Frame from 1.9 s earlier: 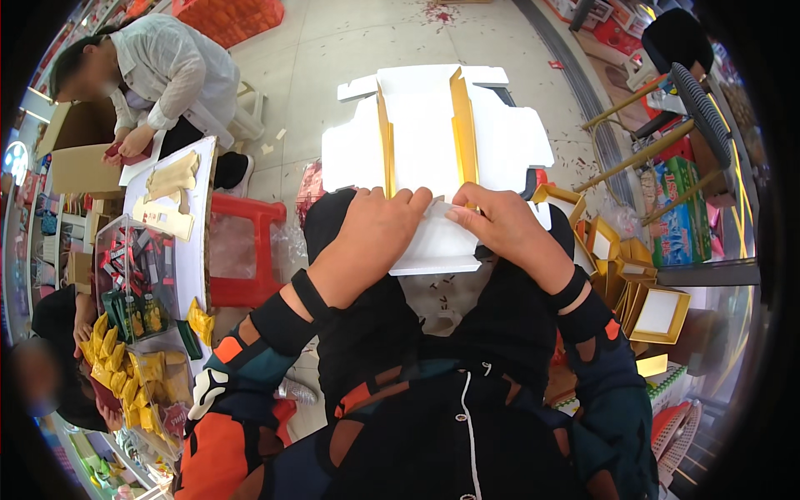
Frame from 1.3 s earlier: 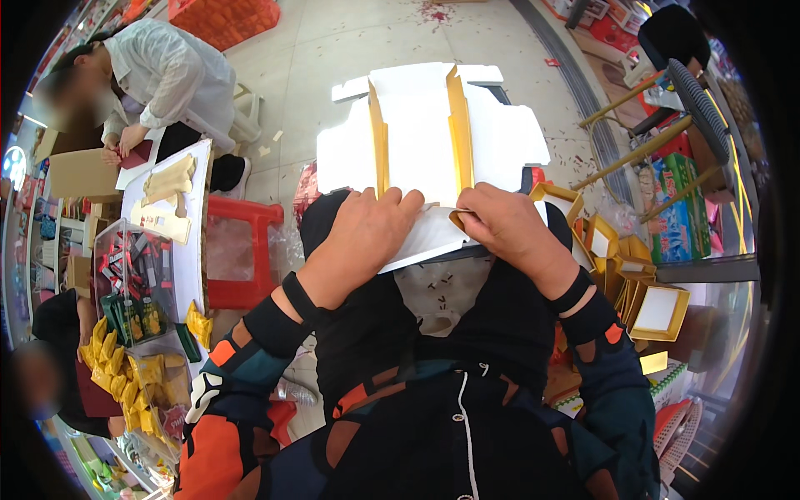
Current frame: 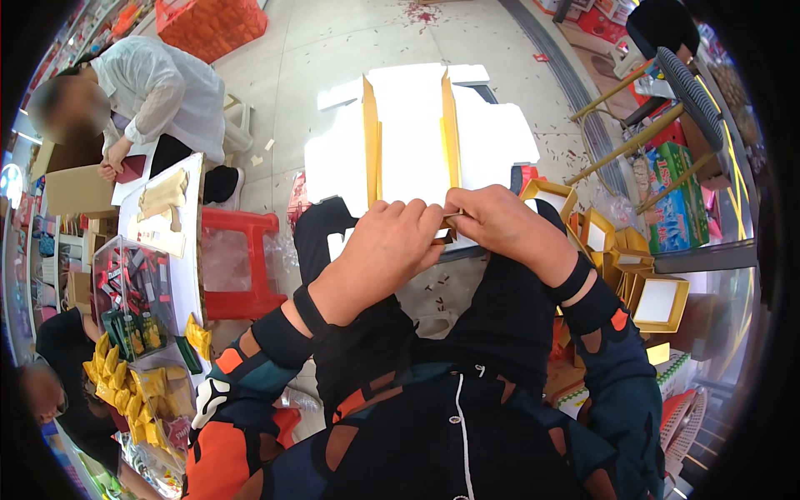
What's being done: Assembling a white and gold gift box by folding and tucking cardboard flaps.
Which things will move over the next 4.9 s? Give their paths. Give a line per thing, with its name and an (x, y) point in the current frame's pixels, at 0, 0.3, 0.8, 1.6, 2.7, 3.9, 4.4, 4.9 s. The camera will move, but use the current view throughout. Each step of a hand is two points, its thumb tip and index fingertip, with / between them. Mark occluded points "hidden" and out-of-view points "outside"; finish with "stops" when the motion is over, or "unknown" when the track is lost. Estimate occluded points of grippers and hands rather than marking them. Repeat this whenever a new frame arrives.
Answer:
white and gold cardboard gift box: (411, 152) (409, 152) (412, 158) (416, 152) (423, 150) (421, 150) (416, 149) (389, 172)
left hand: (432, 249)/(430, 222) (433, 244)/(428, 222) (345, 222)/(352, 189) (376, 242)/(375, 220) (400, 218)/(380, 199) (414, 224)/(413, 221) (416, 228)/(422, 217) (414, 225)/(409, 216)
right hand: (454, 219)/(456, 215) (458, 232)/(455, 218) (466, 229)/(461, 217) (468, 226)/(463, 213) (457, 215)/(478, 219) (464, 229)/(465, 221) (460, 226)/(466, 221) (403, 302)/(389, 265)

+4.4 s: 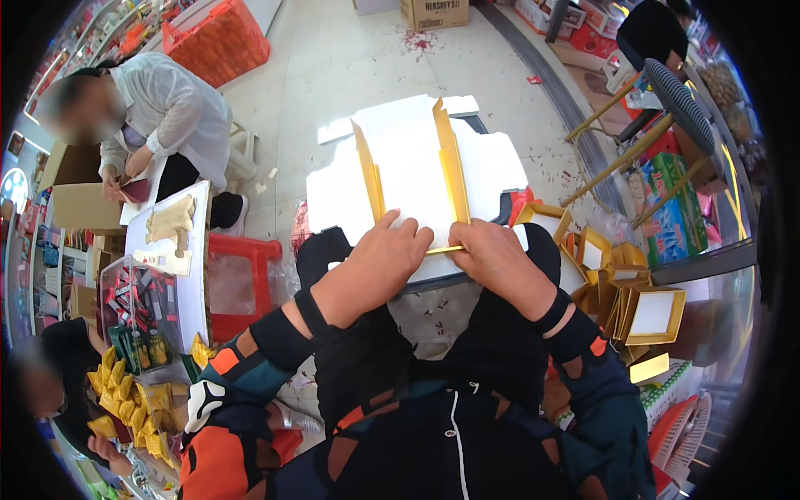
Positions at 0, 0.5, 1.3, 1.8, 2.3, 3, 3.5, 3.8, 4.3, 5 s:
white and gold cardboard gift box: (411, 181) (387, 203) (389, 200) (391, 213) (390, 204) (387, 195) (384, 197) (386, 195) (384, 195) (393, 188)
left hand: (413, 256)/(418, 245) (410, 253)/(406, 244) (385, 270)/(383, 256) (376, 255)/(374, 247) (380, 246)/(380, 237) (389, 245)/(379, 228) (375, 246)/(376, 239) (346, 252)/(363, 231) (359, 242)/(361, 231) (389, 234)/(382, 228)
right hand: (454, 252)/(460, 248) (400, 325)/(387, 290) (464, 213)/(447, 199) (452, 266)/(433, 246) (424, 235)/(432, 235) (418, 229)/(427, 236) (424, 222)/(433, 230) (424, 220)/(433, 228) (424, 219)/(433, 227) (432, 210)/(439, 212)

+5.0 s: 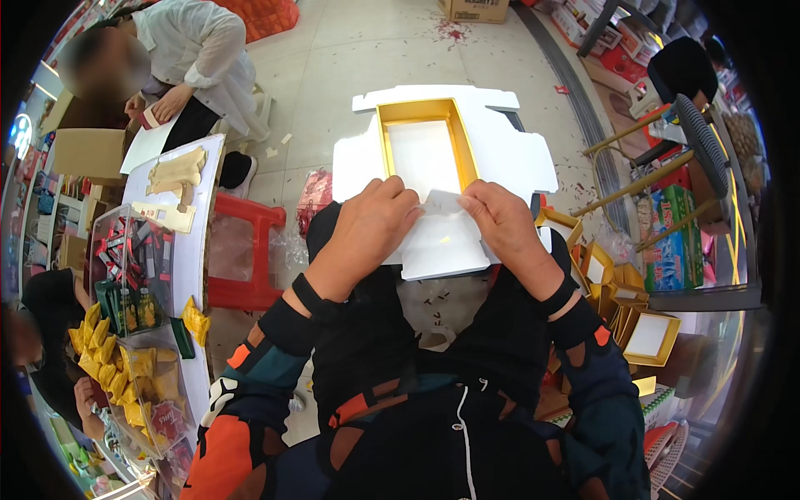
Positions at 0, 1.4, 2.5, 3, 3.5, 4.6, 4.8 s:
white and gold cardboard gift box: (428, 169) (425, 165) (432, 160) (437, 171) (436, 171) (441, 174) (445, 172)
left hand: (416, 215)/(409, 207) (418, 207)/(414, 196) (390, 244)/(400, 223) (399, 243)/(417, 217) (396, 240)/(432, 219) (398, 243)/(439, 217) (408, 239)/(438, 213)
right hand: (465, 198)/(470, 201) (466, 208)/(467, 199) (467, 200)/(472, 198) (471, 219)/(475, 216) (470, 219)/(474, 218) (471, 227)/(478, 225) (479, 233)/(476, 228)

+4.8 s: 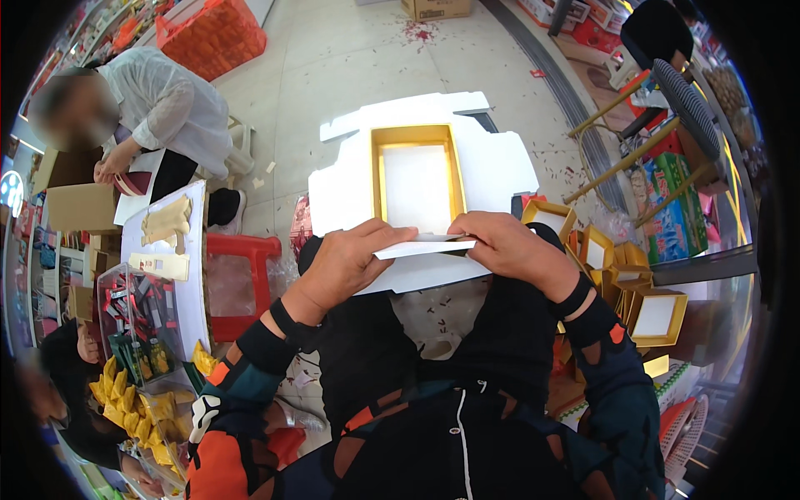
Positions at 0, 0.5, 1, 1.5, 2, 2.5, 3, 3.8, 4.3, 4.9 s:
left hand: (391, 262)/(416, 233) (402, 271)/(418, 245) (397, 276)/(415, 257) (407, 274)/(435, 258) (414, 248)/(405, 207) (411, 259)/(412, 240) (405, 251)/(406, 250) (416, 260)/(411, 243) (417, 257)/(412, 246) (402, 258)/(402, 232)
right hand: (461, 246)/(458, 241) (462, 248)/(461, 239) (474, 259)/(466, 249) (476, 259)/(470, 252) (459, 241)/(466, 212) (458, 244)/(457, 217) (456, 250)/(462, 233) (463, 244)/(464, 236) (464, 238)/(465, 236) (463, 235)/(464, 233)

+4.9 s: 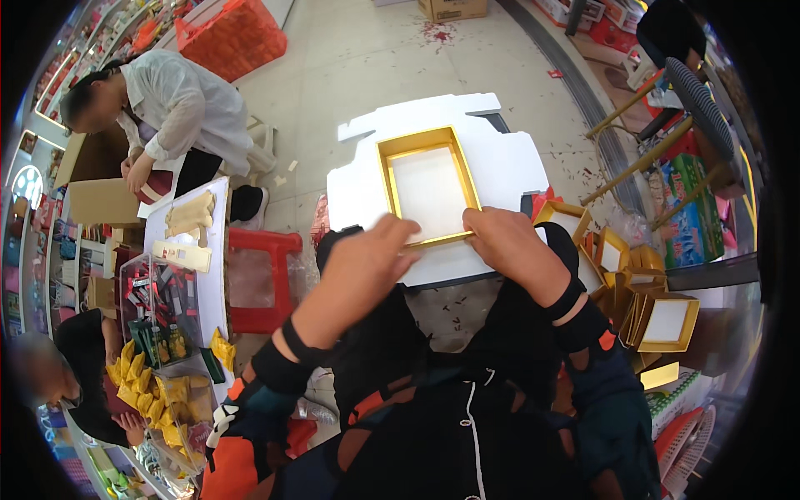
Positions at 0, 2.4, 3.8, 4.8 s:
white and gold cardboard gift box: (429, 187) (595, 251) stops
left hand: (413, 253)/(413, 228) (430, 290)/(430, 232) (418, 226)/(404, 224) (419, 227)/(405, 217)
right hand: (475, 233)/(476, 231) (502, 278)/(498, 238) (486, 217)/(494, 210) (484, 215)/(490, 202)

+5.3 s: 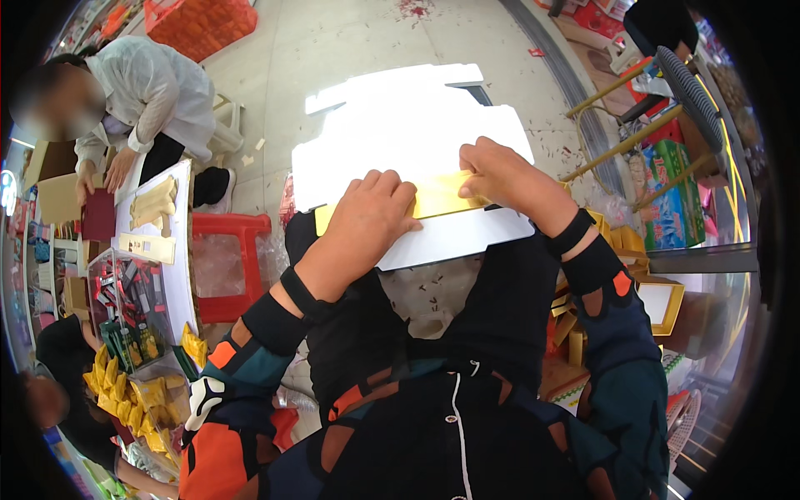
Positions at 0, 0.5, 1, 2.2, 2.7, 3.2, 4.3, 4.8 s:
flat white and gold box blank: (411, 152) (412, 147) (409, 144) (406, 138) (411, 135) (404, 138) (417, 158) (411, 148)
left hand: (411, 221)/(410, 198) (408, 225)/(407, 205) (399, 212)/(400, 195) (392, 223)/(408, 188) (356, 210)/(369, 182) (397, 193)/(403, 178) (404, 266)/(408, 235) (403, 214)/(393, 207)
right hand: (467, 192)/(470, 173) (456, 215)/(454, 192) (461, 194)/(455, 183) (449, 221)/(445, 186) (478, 204)/(476, 180) (549, 172)/(542, 153) (445, 243)/(441, 229) (438, 205)/(450, 194)

